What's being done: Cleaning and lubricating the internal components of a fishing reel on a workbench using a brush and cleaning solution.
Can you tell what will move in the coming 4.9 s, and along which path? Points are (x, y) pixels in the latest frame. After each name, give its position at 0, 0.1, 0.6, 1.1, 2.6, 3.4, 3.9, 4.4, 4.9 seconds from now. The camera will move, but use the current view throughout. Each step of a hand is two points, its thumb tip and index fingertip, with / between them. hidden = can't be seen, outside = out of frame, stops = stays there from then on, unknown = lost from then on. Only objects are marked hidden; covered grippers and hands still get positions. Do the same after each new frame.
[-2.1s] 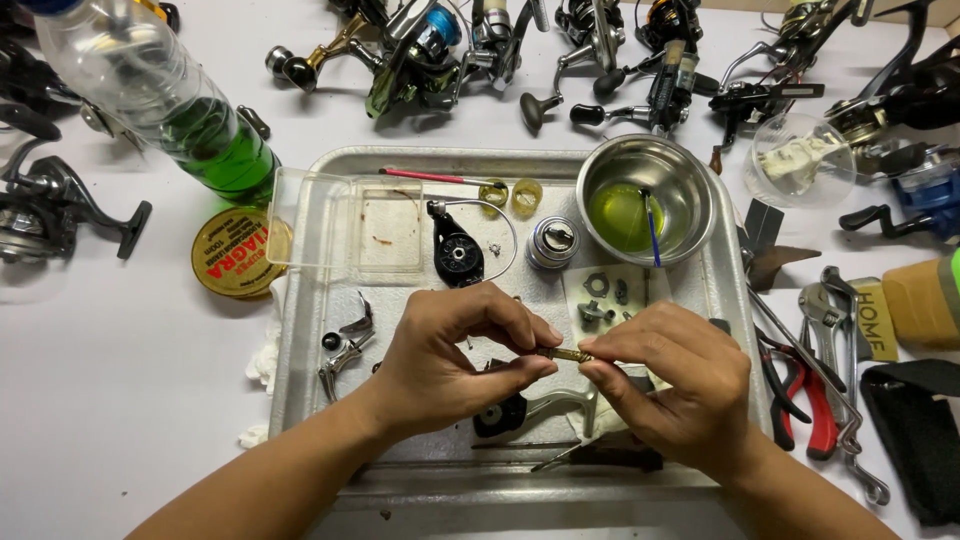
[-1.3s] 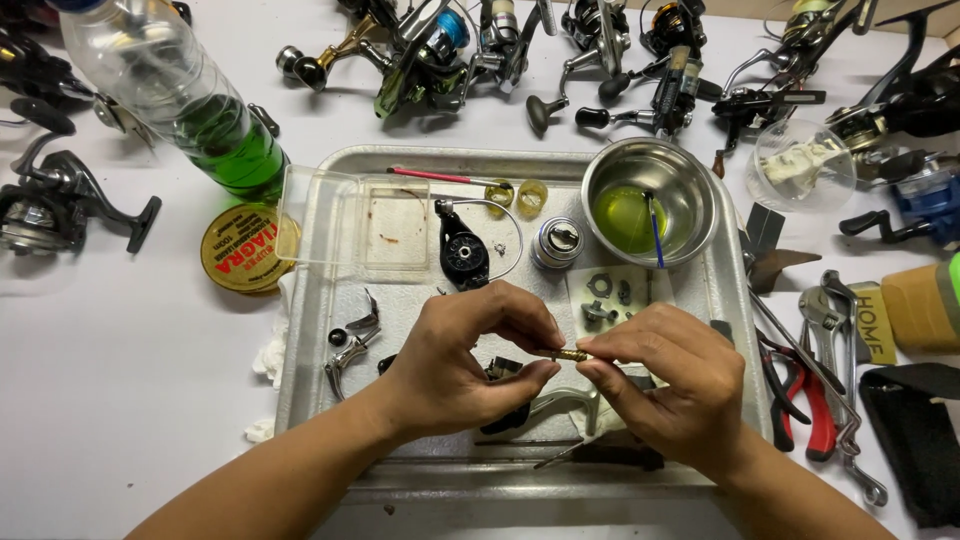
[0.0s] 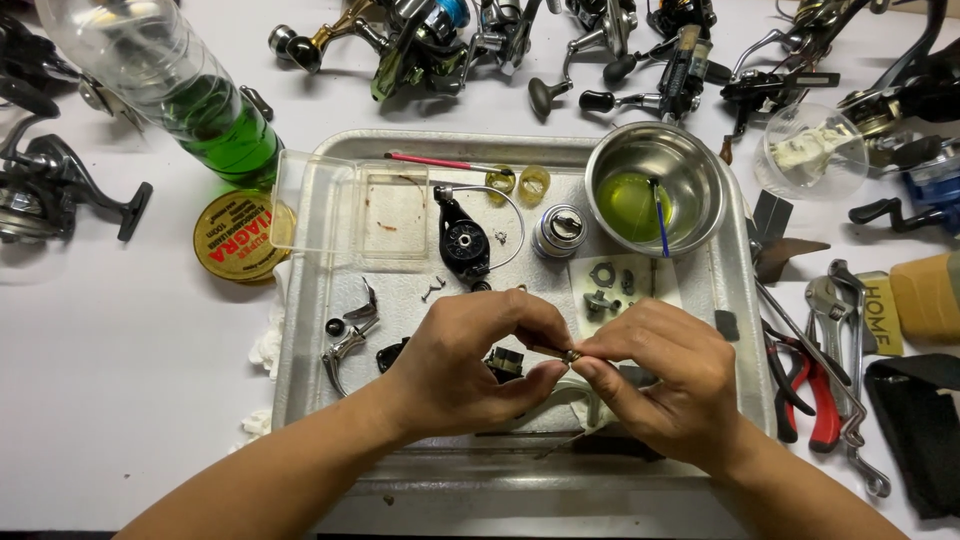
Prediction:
brass pinion gear shaft: (558, 354) (556, 354) (551, 360) (569, 345) (590, 329) (690, 257) (714, 261) (633, 338) (600, 343)
left hand: (567, 362)/(563, 338) (570, 365)/(562, 341) (568, 367)/(563, 347) (559, 356)/(556, 325) (541, 328)/(554, 325) (620, 320)/(617, 317) (632, 320)/(631, 311) (580, 319)/(582, 312) (575, 334)/(581, 321)
right hand: (575, 362)/(575, 350) (574, 365)/(574, 350) (573, 363)/(575, 357) (596, 346)/(592, 344) (609, 343)/(604, 330) (711, 277)/(713, 264) (734, 278)/(734, 265) (660, 352)/(656, 346) (626, 352)/(628, 349)

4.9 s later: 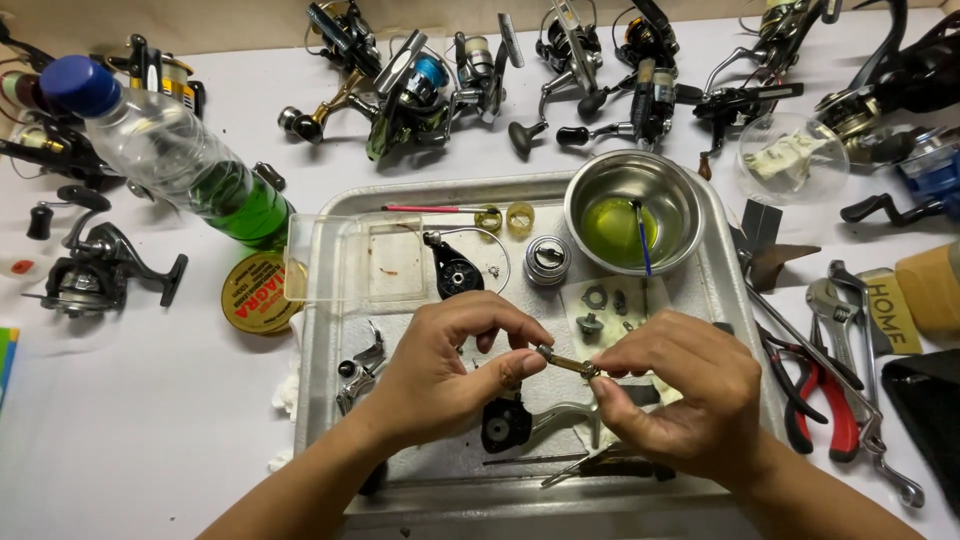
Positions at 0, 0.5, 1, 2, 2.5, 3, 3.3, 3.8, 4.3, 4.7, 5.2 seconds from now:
brass pinion gear shaft: (571, 364) (554, 364) (553, 359) (543, 366) (547, 357) (534, 368) (529, 374) (521, 379) (523, 380) (521, 377) (517, 365)
red-handled paintbrush: (435, 208) (435, 208) (435, 208) (435, 208) (435, 208) (435, 208) (435, 208) (432, 204) (481, 161) (486, 178) (513, 166)
left hand: (545, 357)/(551, 345) (539, 367)/(539, 349) (536, 362)/(533, 348) (540, 373)/(531, 362) (533, 366)/(525, 349) (521, 359)/(525, 353) (522, 364)/(520, 357) (519, 369)/(518, 362) (518, 371)/(520, 366) (516, 366)/(518, 361) (512, 353)/(517, 349)
right hand: (594, 371)/(599, 368) (576, 375)/(581, 369) (570, 371)/(575, 363) (566, 369)/(561, 362) (572, 363)/(570, 356) (619, 291)/(604, 281) (499, 213)/(493, 202) (437, 207)/(444, 200) (477, 175)/(480, 161) (486, 197)/(485, 188) (515, 170)/(516, 167)

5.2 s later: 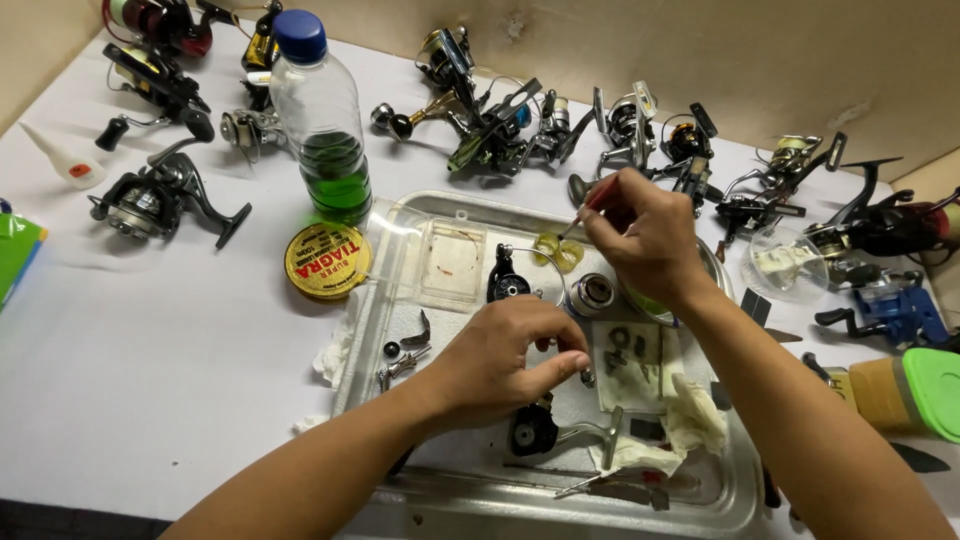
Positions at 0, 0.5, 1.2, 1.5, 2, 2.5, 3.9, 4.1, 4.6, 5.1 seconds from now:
red-handled paintbrush: (588, 208) (722, 351) (689, 371) (690, 377) (684, 393) (677, 390) (681, 393) (686, 389) (682, 379) (686, 368)
right hand: (590, 212)/(591, 210) (715, 352)/(731, 348) (678, 368)/(698, 365) (681, 375)/(701, 370) (670, 390)/(691, 390) (665, 389)/(681, 386) (673, 391)/(690, 391) (679, 390)/(698, 385) (675, 380)/(691, 375) (681, 368)/(698, 364)

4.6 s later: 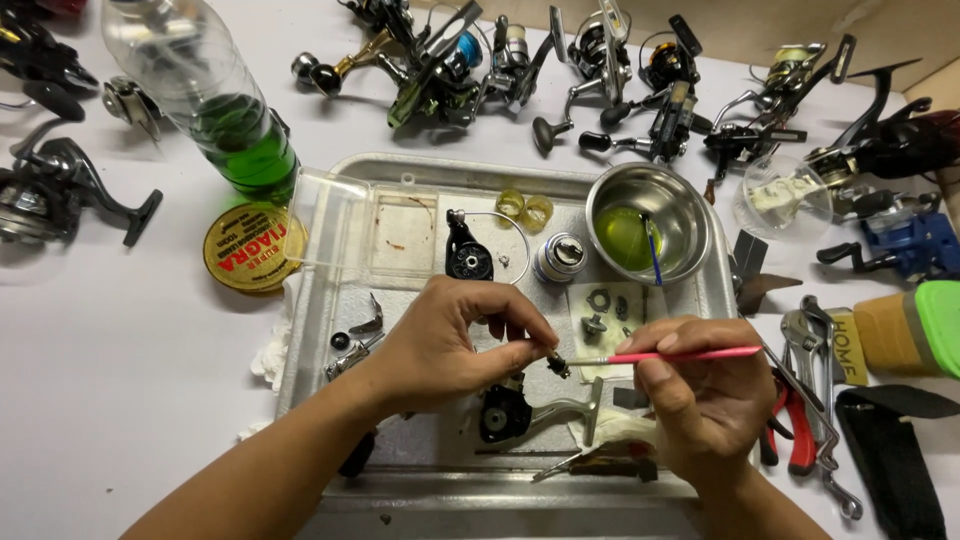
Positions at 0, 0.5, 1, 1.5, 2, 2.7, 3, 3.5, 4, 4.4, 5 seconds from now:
brass pinion gear shaft: (555, 361) (557, 361) (557, 360) (561, 367) (558, 367) (550, 369) (547, 369) (548, 372) (532, 389) (526, 406) (482, 295)
red-handled paintbrush: (660, 357) (665, 343) (672, 376) (659, 356) (651, 378) (665, 375) (651, 374) (680, 345) (768, 305) (505, 142) (433, 188)
left hand: (543, 349)/(554, 345) (540, 350)/(552, 346) (536, 350)/(548, 349) (535, 351)/(546, 358) (536, 350)/(549, 354) (552, 355)/(555, 346) (555, 354)/(554, 349) (551, 357)/(555, 351) (536, 379)/(543, 378) (533, 391)/(535, 391) (474, 267)/(464, 246)
right hand: (651, 359)/(670, 352) (659, 344)/(678, 337) (658, 375)/(683, 368) (651, 355)/(670, 348) (642, 380)/(666, 370) (655, 372)/(681, 365) (641, 374)/(662, 367) (676, 340)/(696, 336) (782, 299)/(811, 296) (530, 174)/(518, 138) (447, 193)/(441, 179)

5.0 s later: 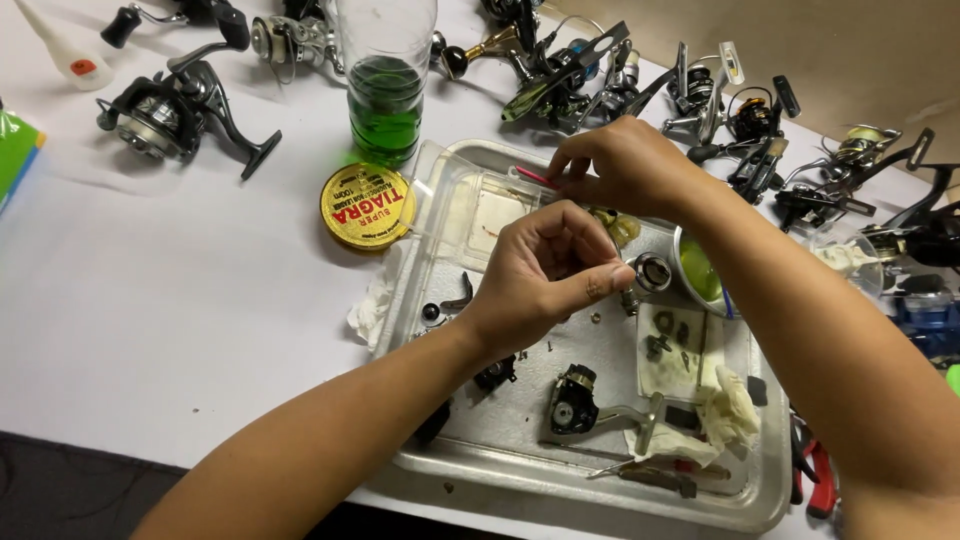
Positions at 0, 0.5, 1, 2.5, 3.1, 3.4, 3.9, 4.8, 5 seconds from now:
brass pinion gear shaft: (627, 297) (624, 293) (620, 284) (569, 225) (575, 225) (575, 230) (581, 237) (597, 243) (608, 251)
red-handled paintbrush: (557, 189) (572, 197) (572, 197) (560, 198) (555, 197) (567, 187) (562, 203) (563, 212) (563, 212)
left hand: (628, 270)/(616, 249) (627, 273)/(597, 262) (620, 262)/(597, 251) (564, 201)/(514, 187) (569, 209)/(526, 189) (574, 212)/(527, 191) (580, 214)/(533, 200) (594, 229)/(538, 204) (607, 240)/(552, 214)
right hand: (554, 195)/(551, 181) (655, 167)/(657, 153) (709, 319)/(719, 309) (559, 203)/(584, 201) (574, 207)/(584, 205) (584, 189)/(601, 190) (574, 210)/(580, 208) (740, 279)/(756, 258) (716, 331)/(730, 317)

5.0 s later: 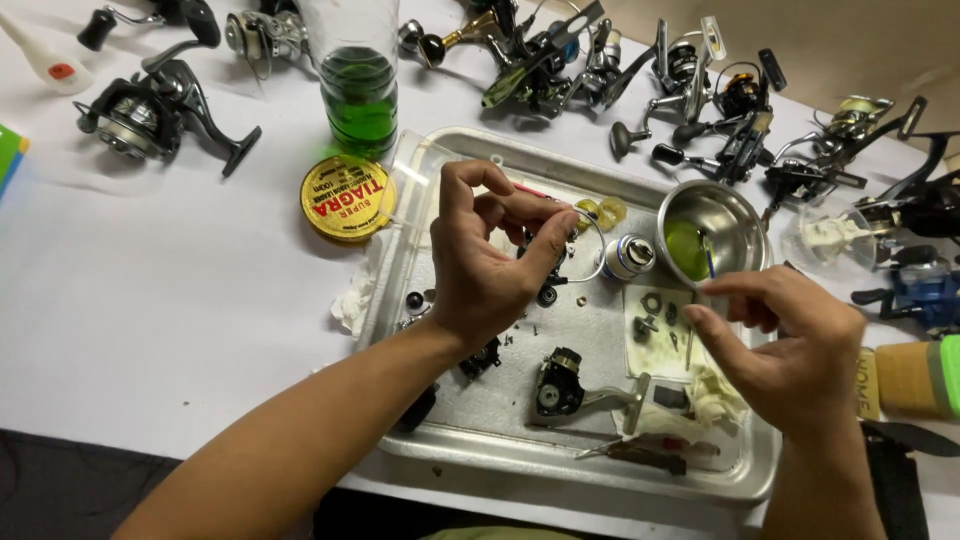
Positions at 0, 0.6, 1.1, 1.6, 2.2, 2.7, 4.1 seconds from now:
brass pinion gear shaft: (571, 231) (584, 248) (588, 252) (590, 251) (596, 259) (599, 272) (626, 327)
left hand: (571, 220)/(513, 196) (588, 234)/(543, 213) (595, 236)/(550, 216) (594, 235)/(552, 220) (598, 241)/(558, 225) (606, 251)/(565, 237) (631, 313)/(602, 278)
right hand: (693, 308)/(708, 294) (626, 350)/(640, 340) (629, 353)/(645, 342) (617, 362)/(638, 343) (603, 407)/(621, 387) (590, 408)/(612, 385) (598, 406)/(622, 395)

